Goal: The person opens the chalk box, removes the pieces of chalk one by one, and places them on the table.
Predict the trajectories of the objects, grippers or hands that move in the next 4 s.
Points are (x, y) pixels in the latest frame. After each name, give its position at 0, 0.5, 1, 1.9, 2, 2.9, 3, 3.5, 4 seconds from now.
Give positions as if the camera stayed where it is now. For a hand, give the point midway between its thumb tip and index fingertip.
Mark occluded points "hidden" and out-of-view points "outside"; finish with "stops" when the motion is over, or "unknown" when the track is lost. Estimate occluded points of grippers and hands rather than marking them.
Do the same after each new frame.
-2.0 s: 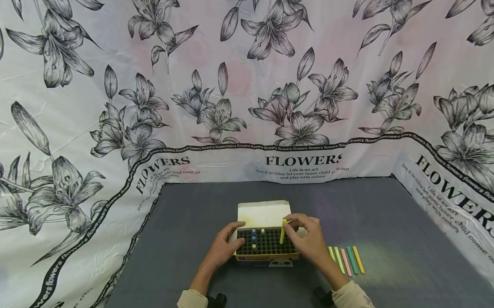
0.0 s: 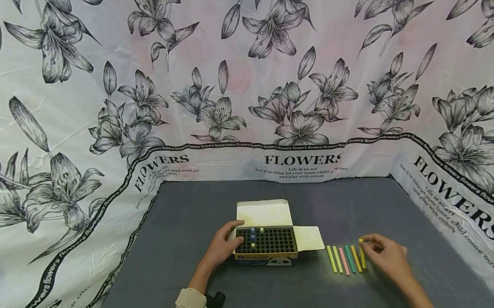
right hand: (361, 240) (360, 243) (359, 246) (353, 231) (350, 229) (303, 225) (297, 225) (277, 227) (267, 231)

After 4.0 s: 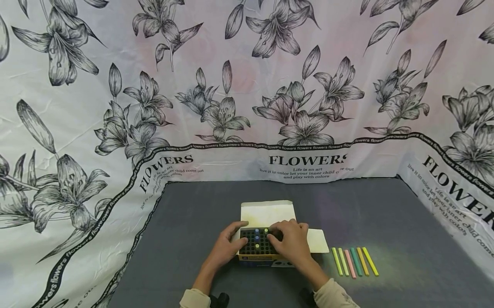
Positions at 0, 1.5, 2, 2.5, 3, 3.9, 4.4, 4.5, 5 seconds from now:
pale whitish-green chalk stick: (266, 230) (266, 230) (266, 227) (271, 227) (288, 230) (337, 236) (368, 246) (372, 249) (378, 260)
right hand: (271, 232) (269, 227) (269, 224) (276, 221) (294, 221) (342, 226) (370, 234) (373, 236) (375, 244)

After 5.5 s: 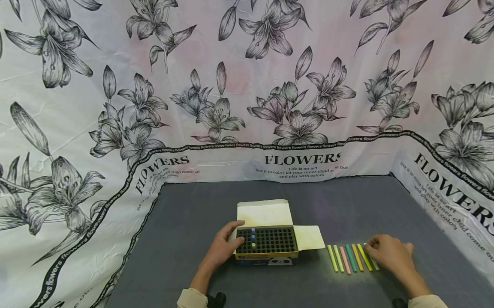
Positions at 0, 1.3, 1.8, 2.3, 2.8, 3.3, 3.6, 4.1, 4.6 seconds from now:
light yellow-green chalk stick: (253, 245) (253, 245) (253, 245) (253, 245) (253, 245) (253, 245) (253, 243) (253, 239) (264, 233)
right hand: (367, 244) (315, 222) (286, 229) (263, 239) (257, 245) (256, 244) (256, 243) (257, 236) (268, 223)

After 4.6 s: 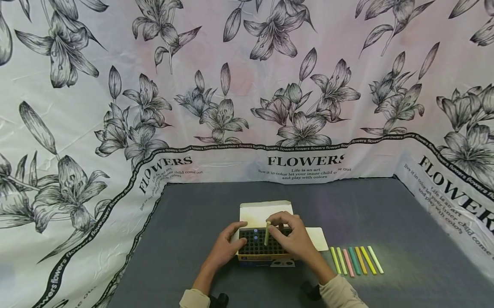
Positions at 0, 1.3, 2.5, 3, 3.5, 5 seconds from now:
light yellow-green chalk stick: (267, 234) (327, 232) (379, 250) (382, 259) stops
right hand: (271, 224) (329, 222) (376, 236) (376, 244) (375, 245) (313, 224)

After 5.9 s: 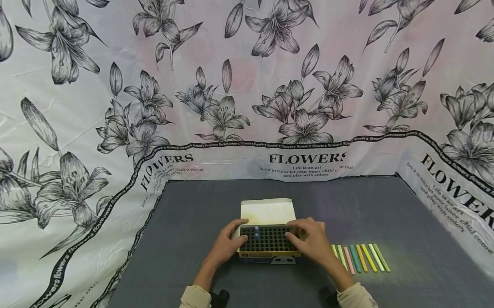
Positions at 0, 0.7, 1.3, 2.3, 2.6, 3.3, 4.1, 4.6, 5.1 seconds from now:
blue chalk stick: (257, 235) (257, 235) (257, 235) (257, 230) (261, 230) (284, 230) (316, 231) (338, 236) (365, 243)
right hand: (289, 230) (264, 235) (261, 236) (259, 228) (264, 225) (287, 221) (318, 221) (340, 225) (366, 231)

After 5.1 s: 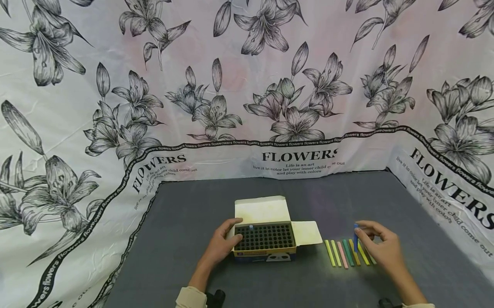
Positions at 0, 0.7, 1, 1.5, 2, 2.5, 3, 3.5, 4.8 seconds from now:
blue chalk stick: (356, 238) (379, 247) (379, 250) stops
right hand: (357, 226) (376, 230) (375, 235) (373, 238) (371, 226) (343, 217) (319, 219) (296, 219) (256, 228)

